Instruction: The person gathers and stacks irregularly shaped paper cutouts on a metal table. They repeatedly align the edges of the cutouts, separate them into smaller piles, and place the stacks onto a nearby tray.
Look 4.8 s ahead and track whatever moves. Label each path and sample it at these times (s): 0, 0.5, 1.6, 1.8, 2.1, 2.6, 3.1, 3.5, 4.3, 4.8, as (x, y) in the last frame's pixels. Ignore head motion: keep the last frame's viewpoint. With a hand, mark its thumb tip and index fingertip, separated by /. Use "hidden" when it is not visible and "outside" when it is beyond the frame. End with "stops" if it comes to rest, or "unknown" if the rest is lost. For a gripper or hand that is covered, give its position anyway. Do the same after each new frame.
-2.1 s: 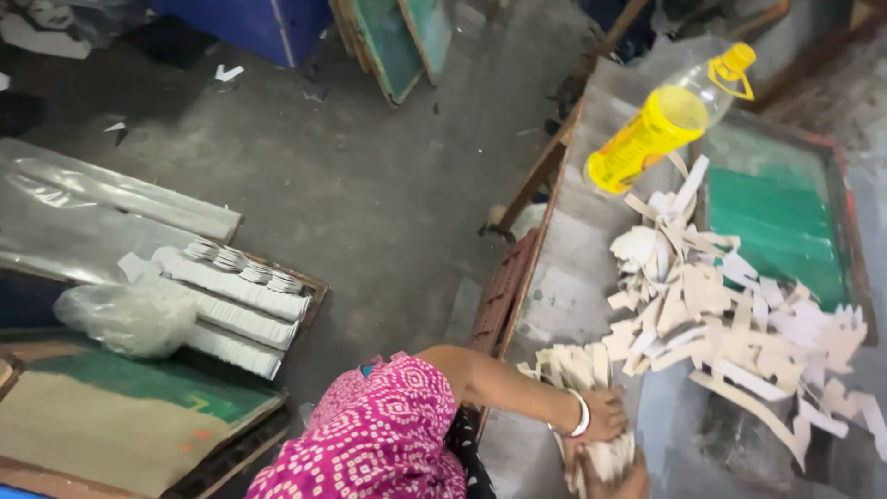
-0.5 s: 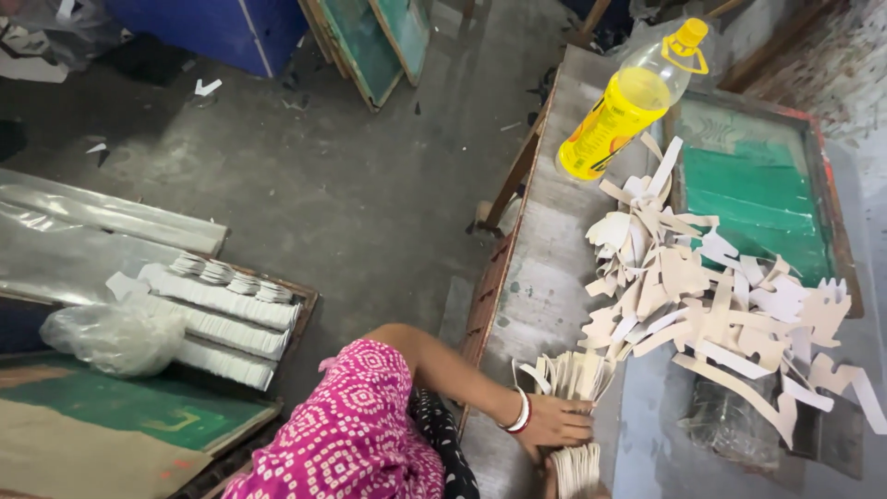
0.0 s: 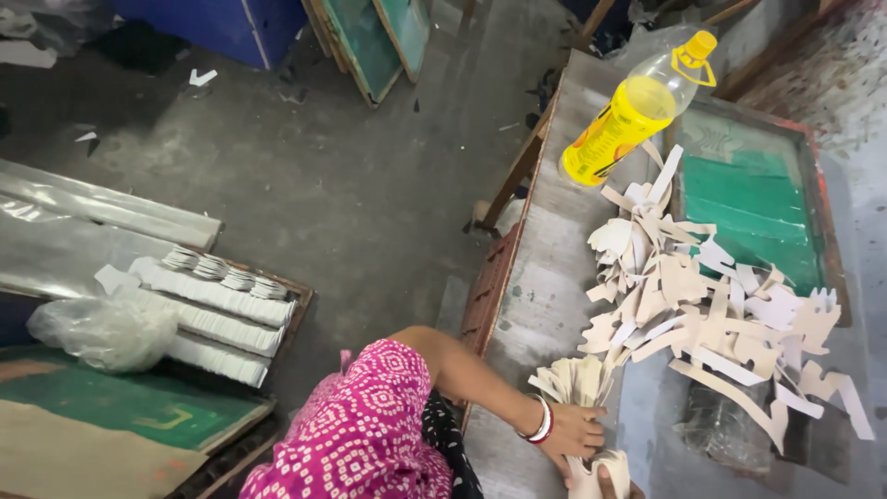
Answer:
thick stack of beige paper cutouts: (585, 427) (576, 434) (542, 422) (540, 429) (548, 438) (622, 440) (608, 410) (593, 442) (607, 458) (518, 469)
left hand: (564, 484)/(584, 446) (535, 487)/(578, 450) (518, 470)/(562, 443) (513, 467)/(545, 442) (514, 474)/(548, 444) (613, 486)/(629, 455) (614, 375)/(647, 405) (601, 439)/(635, 457) (584, 478)/(605, 474) outside/(514, 493)

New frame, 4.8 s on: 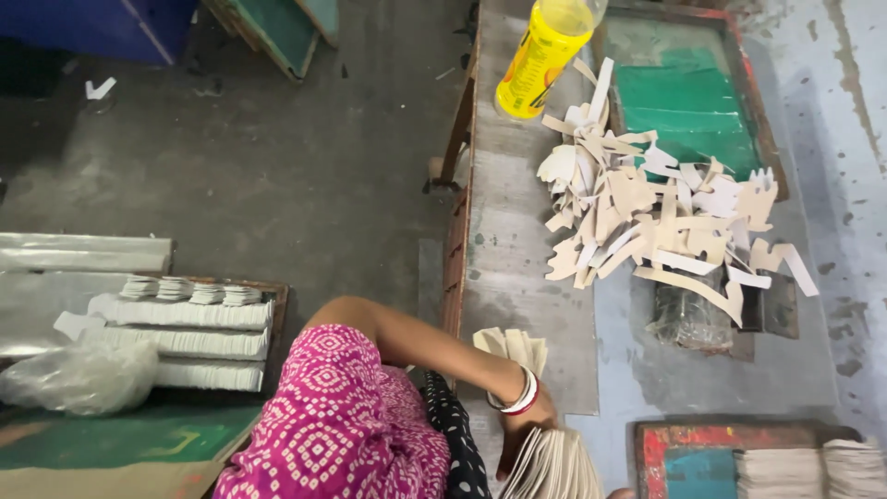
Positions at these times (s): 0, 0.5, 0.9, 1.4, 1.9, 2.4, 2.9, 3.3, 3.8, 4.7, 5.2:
thick stack of beige paper cutouts: (534, 423) (536, 398) (532, 401) (536, 393) (543, 396) (558, 369) (560, 384) (563, 384) (560, 377) (548, 369) (552, 376)
left hand: (504, 464)/(535, 445) (501, 450)/(531, 415) (500, 437)/(522, 397) (502, 438)/(526, 400) (523, 430)/(563, 403) (535, 413)/(581, 373) (587, 400)/(608, 397) (592, 409)/(604, 411) (592, 406)/(594, 416) (525, 412)/(583, 393) (525, 401)/(562, 383)

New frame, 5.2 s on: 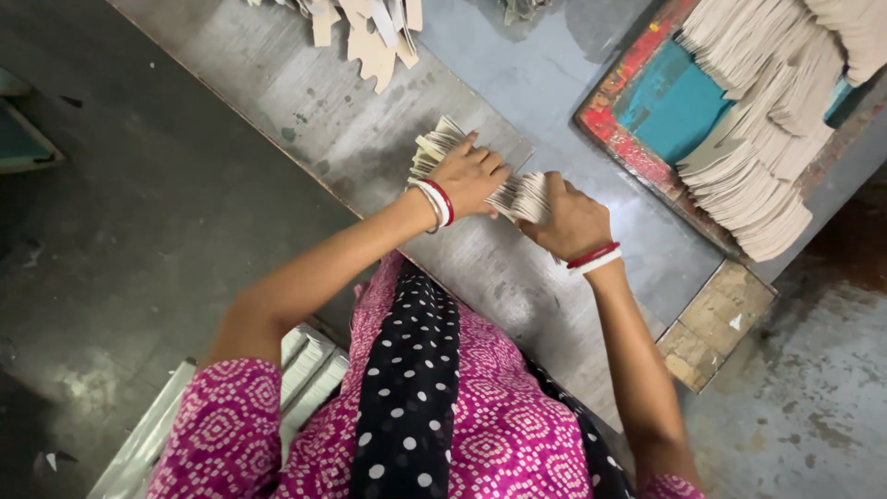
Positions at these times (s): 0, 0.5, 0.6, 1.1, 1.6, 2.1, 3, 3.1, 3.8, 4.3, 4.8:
thick stack of beige paper cutouts: (485, 177) (476, 171) (472, 168) (480, 179) (501, 177) (556, 178) (828, 122) (840, 116) (865, 79) (822, 86) (818, 81)
left hand: (491, 217)/(503, 167) (507, 215)/(508, 154) (515, 228)/(510, 156) (496, 220)/(503, 152) (480, 207)/(489, 154) (481, 209)/(508, 166) (759, 129)/(755, 129) (763, 123)/(757, 123) (754, 90)/(759, 57) (744, 99)/(775, 49) (740, 109)/(757, 64)
right hand: (521, 226)/(550, 183) (509, 212)/(550, 153) (505, 209)/(552, 149) (502, 226)/(540, 173) (530, 227)/(545, 182) (529, 247)/(559, 207) (740, 146)/(793, 165) (735, 148)/(796, 162) (767, 140)/(817, 141) (771, 77)/(809, 56) (773, 54)/(808, 34)

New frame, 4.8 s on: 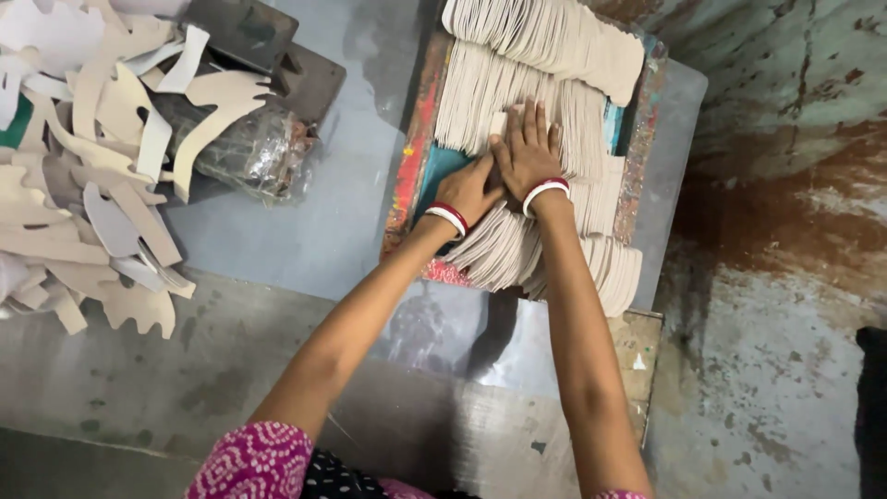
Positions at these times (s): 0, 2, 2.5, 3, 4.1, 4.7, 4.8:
thick stack of beige paper cutouts: (503, 205) outside stops
loose heap of paper cutouts: (83, 166) (83, 166) (218, 168) (216, 198) (261, 346) (213, 403) (213, 403)
thin bunch of beige paper cutouts: hidden hidden hidden hidden outside (175, 457) (194, 448)
left hand: (502, 189)/(492, 146) (81, 489)/(68, 473) (112, 429)/(15, 397) outside outside/(20, 471) (180, 474)/(191, 440) (196, 474)/(214, 444)
right hand: (495, 138)/(517, 102) outside (162, 400)/(104, 348) (197, 304)/(160, 281) outside/(190, 455) outside/(230, 479) outside/(237, 485)

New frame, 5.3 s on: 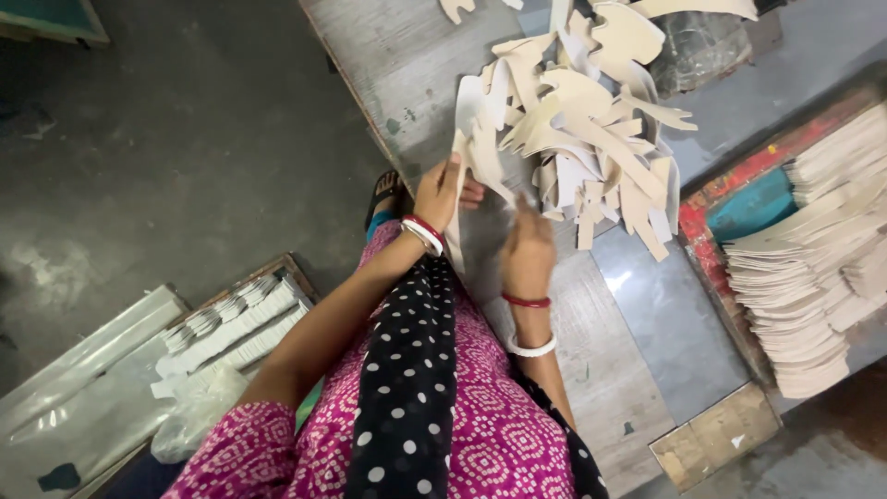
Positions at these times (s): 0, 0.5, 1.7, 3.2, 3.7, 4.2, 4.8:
loose heap of paper cutouts: (589, 125) (589, 125) (589, 125) (630, 127) (621, 144) stops
thin bunch of beige paper cutouts: (457, 187) (410, 187) (474, 190) (468, 155) (465, 161) (476, 156) (425, 132)
left hand: (456, 156)/(473, 170) (407, 174)/(409, 195) (474, 168)/(485, 190) (479, 148)/(494, 162) (471, 147)/(489, 170) (477, 147)/(482, 179) (424, 118)/(444, 131)
right hand: (517, 229)/(519, 195) (539, 221)/(539, 203) (473, 220)/(475, 203) (610, 163)/(608, 158) (530, 165)/(545, 159) (528, 158)/(550, 136) (452, 208)/(450, 168)

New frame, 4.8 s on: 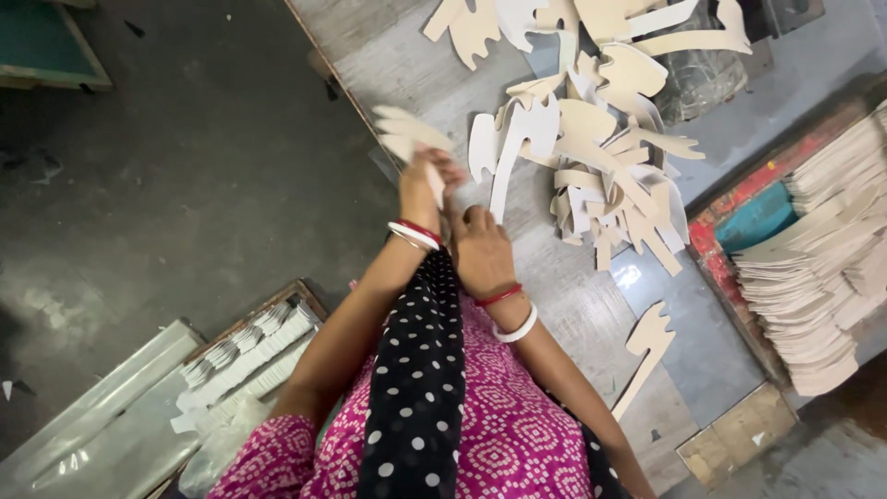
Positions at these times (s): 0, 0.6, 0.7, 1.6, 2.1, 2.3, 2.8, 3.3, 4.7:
loose heap of paper cutouts: (603, 150) (603, 150) (603, 150) (603, 150) (598, 135) (586, 120) (565, 108) (580, 137) (591, 135)
thin bunch of beige paper cutouts: (423, 159) (426, 180) (441, 174) (438, 171) (417, 180) (387, 179) (372, 187) (369, 186) (506, 167)
long-tailed paper cutout: (524, 141) (526, 133) (533, 127) (664, 339) (647, 345) stops
left hand: (421, 146)/(441, 157) (421, 150)/(436, 172) (439, 154)/(452, 174) (436, 149)/(446, 173) (416, 161)/(428, 186) (385, 163)/(400, 185) (373, 171)/(390, 192) (369, 168)/(385, 187) (520, 185)/(523, 200)
right hand: (454, 234)/(450, 196) (508, 161)/(536, 143) (503, 160)/(521, 143) (654, 324)/(673, 332) (540, 166)/(582, 141) (551, 182)/(593, 143) (592, 99)/(586, 57) (622, 105)/(612, 97) (567, 246)/(571, 218)

